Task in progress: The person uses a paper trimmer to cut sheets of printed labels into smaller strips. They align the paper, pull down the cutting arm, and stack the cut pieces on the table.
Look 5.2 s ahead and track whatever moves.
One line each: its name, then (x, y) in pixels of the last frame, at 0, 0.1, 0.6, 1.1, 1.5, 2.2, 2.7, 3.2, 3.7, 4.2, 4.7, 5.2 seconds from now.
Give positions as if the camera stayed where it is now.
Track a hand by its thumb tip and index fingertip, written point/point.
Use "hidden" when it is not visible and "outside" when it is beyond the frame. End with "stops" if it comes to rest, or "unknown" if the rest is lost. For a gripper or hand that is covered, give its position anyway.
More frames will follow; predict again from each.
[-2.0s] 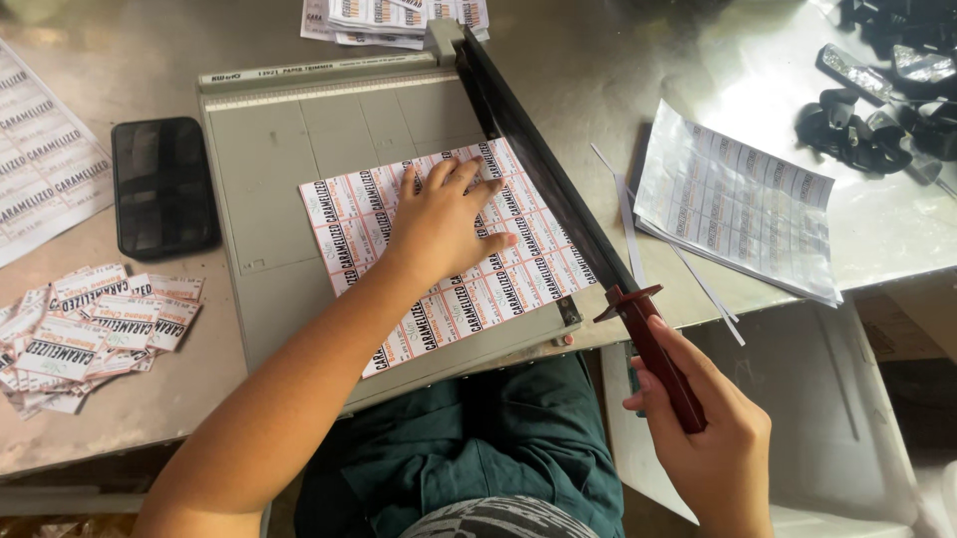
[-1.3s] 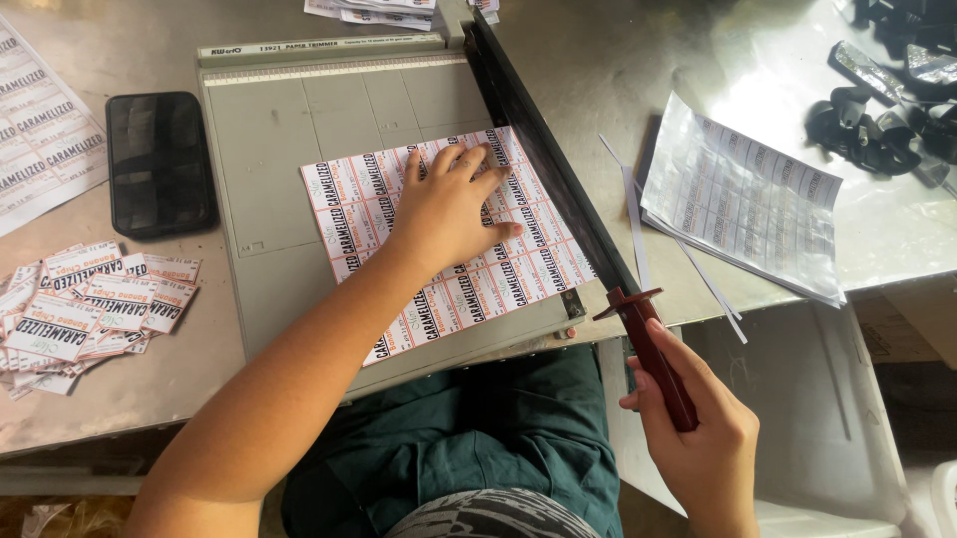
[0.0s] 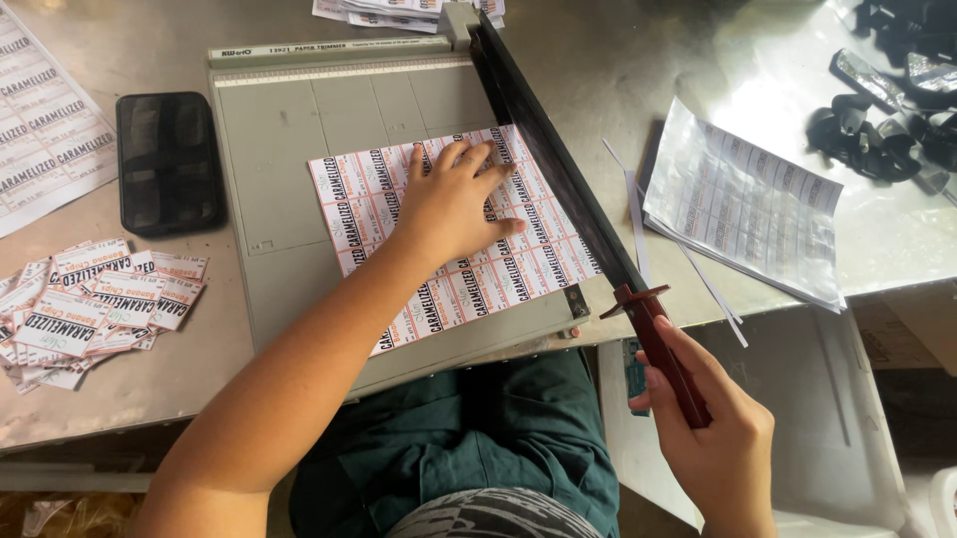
paper trimmer cutting arm with red handle: (594, 224) (592, 222) (591, 222) (588, 220) (586, 223) (586, 225) (586, 224) (582, 230) (584, 232) (579, 229) stops
right hand: (651, 371)/(666, 319) (650, 371)/(664, 319) (650, 373)/(664, 322) (645, 375)/(659, 325) (641, 376)/(654, 327) (639, 374)/(653, 327) (640, 375)/(652, 327) (635, 378)/(648, 330) (636, 378)/(648, 332) (633, 375)/(645, 330) (630, 375)/(643, 331) (625, 376)/(637, 334)

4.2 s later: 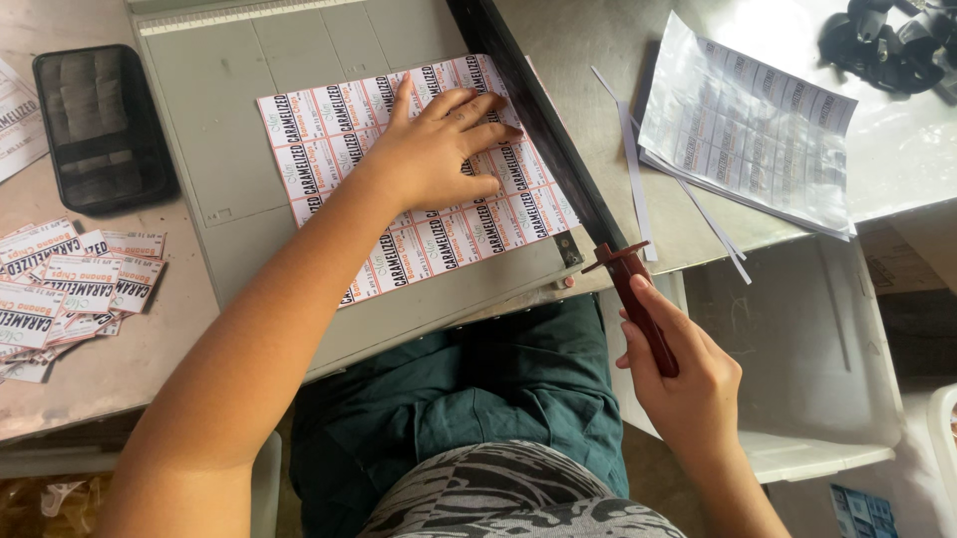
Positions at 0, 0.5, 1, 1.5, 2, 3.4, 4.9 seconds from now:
paper trimmer cutting arm with red handle: (567, 170) (567, 170) (562, 170) (558, 172) (552, 164) (589, 158) (571, 146)
printed label sheet: (423, 178) (424, 178) (422, 176) (421, 176) (417, 174) (454, 163) (453, 165)
left hand: (496, 190)/(513, 130) (501, 194)/(507, 129) (499, 191)/(509, 128) (500, 192)/(509, 128) (501, 192)/(514, 130) (497, 144)/(481, 74) (495, 151)/(484, 81)
right hand: (627, 325)/(639, 278) (624, 325)/(637, 278) (619, 327)/(632, 282) (613, 328)/(628, 286) (609, 326)/(622, 284) (670, 304)/(699, 276) (627, 296)/(646, 212)

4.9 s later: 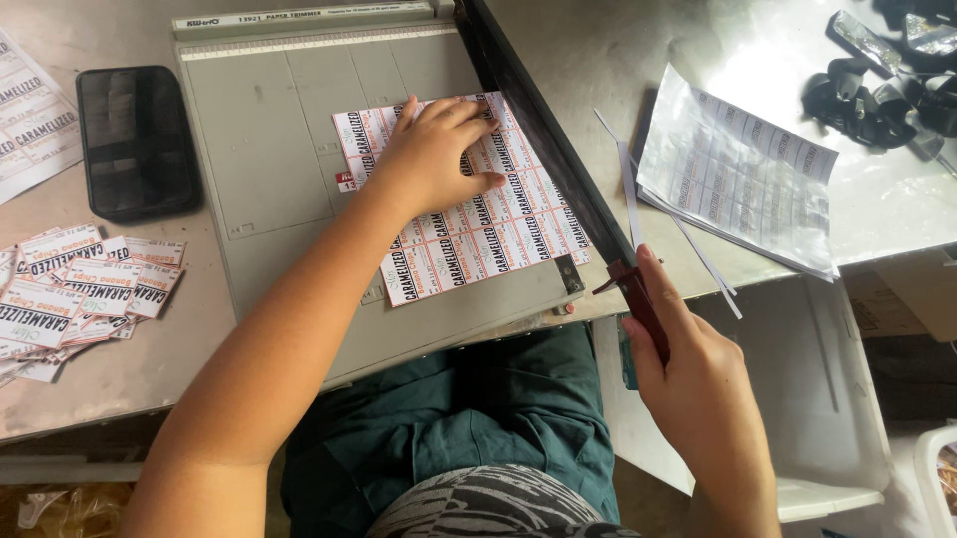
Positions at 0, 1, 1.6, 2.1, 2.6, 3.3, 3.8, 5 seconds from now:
paper trimmer cutting arm with red handle: (574, 185) (564, 186) (556, 186) (596, 170) (603, 178) (581, 183) (574, 184) (591, 170)
printed label sheet: (461, 197) (458, 195) (453, 195) (450, 193) (468, 217) (494, 196) (493, 197) (476, 194)
left hand: (501, 186)/(491, 122) (497, 181)/(488, 122) (501, 183)/(489, 122) (501, 182)/(490, 118) (478, 186)/(478, 151) (501, 170)/(500, 130) (502, 173)/(498, 126) (500, 165)/(499, 120)
right hand: (625, 324)/(643, 246) (614, 331)/(631, 261) (604, 330)/(623, 266) (655, 310)/(677, 238) (665, 309)/(687, 239) (638, 320)/(657, 256) (632, 323)/(650, 263) (662, 297)/(683, 235)

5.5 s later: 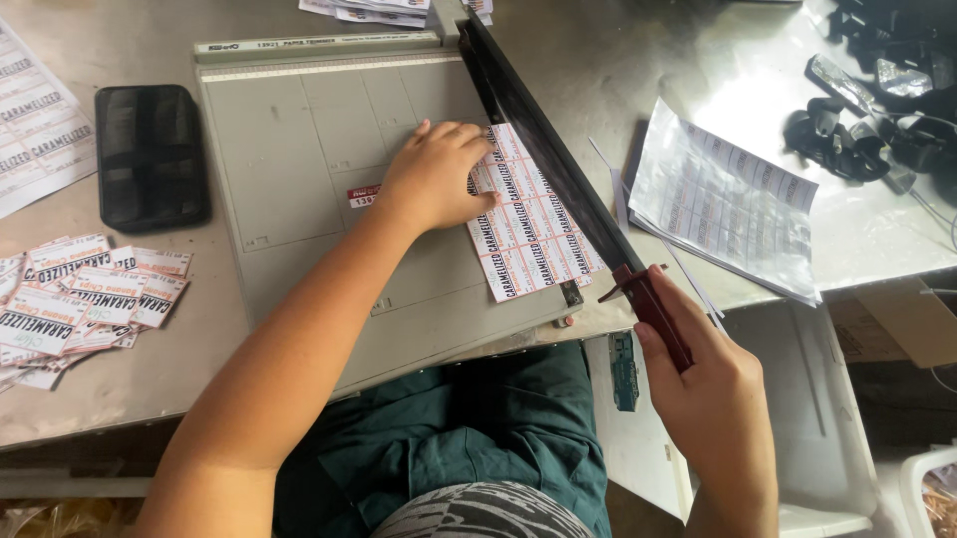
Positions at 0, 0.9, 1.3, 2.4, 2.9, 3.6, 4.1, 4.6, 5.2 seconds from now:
paper trimmer cutting arm with red handle: (583, 197) (578, 200) (570, 202) (599, 196) (602, 196) (577, 199) (567, 201) (559, 203) (556, 200)
printed label sheet: (519, 211) (521, 213) (519, 213) (515, 217) (531, 222) (541, 213) (534, 213) (529, 212) (522, 209)
left hand: (493, 204)/(486, 144) (494, 203)/(490, 146) (494, 201)/(488, 145) (501, 205)/(493, 146) (487, 206)/(478, 154) (508, 201)/(496, 152) (503, 197)/(494, 150) (504, 196)/(495, 150) (537, 252)/(502, 156)
right hand: (642, 325)/(661, 270) (633, 331)/(651, 277) (622, 337)/(639, 287) (666, 317)/(684, 265) (660, 315)/(677, 265) (632, 331)/(649, 286) (620, 338)/(633, 294) (609, 340)/(623, 301) (607, 341)/(620, 300)

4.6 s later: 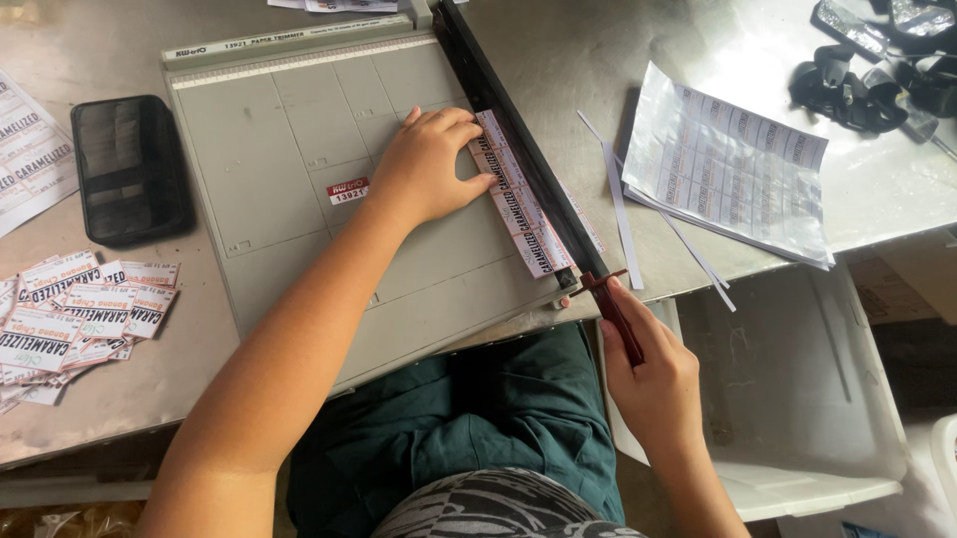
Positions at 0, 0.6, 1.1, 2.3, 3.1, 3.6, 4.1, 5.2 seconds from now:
paper trimmer cutting arm with red handle: (544, 184) (541, 181) (539, 185) (566, 169) stops
printed label sheet: (519, 194) (511, 192) (508, 194) (480, 189) (485, 192) (485, 190) (471, 197) (509, 195)
left hand: (492, 180)/(479, 132) (529, 235)/(487, 138) (526, 236)/(487, 136) (516, 200)/(512, 187) (514, 202)/(516, 191) (512, 199)/(516, 189) (511, 207)/(511, 196) (514, 205)/(514, 179)
right hand: (604, 323)/(616, 282) (603, 324)/(614, 282) (627, 310)/(620, 278) (626, 302)/(631, 244) (622, 313)/(621, 259) stops

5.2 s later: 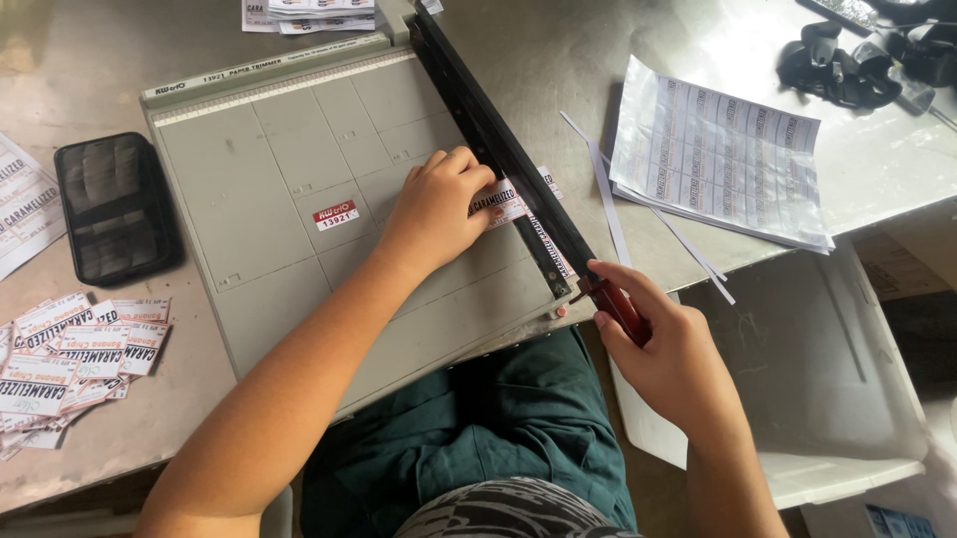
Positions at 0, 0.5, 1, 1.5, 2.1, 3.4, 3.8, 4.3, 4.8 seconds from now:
paper trimmer cutting arm with red handle: (534, 179) (532, 181) (537, 183) (542, 174) (530, 177) (540, 209) stops
printed label sheet: (487, 205) (486, 204) (483, 213) (492, 200) (493, 202) (469, 201) (479, 203) (487, 188) (478, 180)
small cut label piece: hidden hidden hidden hidden (572, 194) (569, 189) (570, 190) (547, 180) (539, 188)
left hand: (493, 214)/(491, 188) (491, 213)/(491, 187) (498, 216)/(497, 190) (482, 213)/(477, 191) (501, 213)/(492, 189) (485, 236)/(453, 183) (486, 228)/(463, 192) (492, 217)/(483, 176) (479, 199)/(489, 179)
right hand: (599, 317)/(598, 265) (598, 318)/(597, 267) (599, 322)/(599, 267) (603, 312)/(603, 258) (597, 315)/(595, 262) (563, 211)/(566, 177) (560, 208)/(568, 183) (544, 210)/(529, 164) (547, 210)/(528, 173)

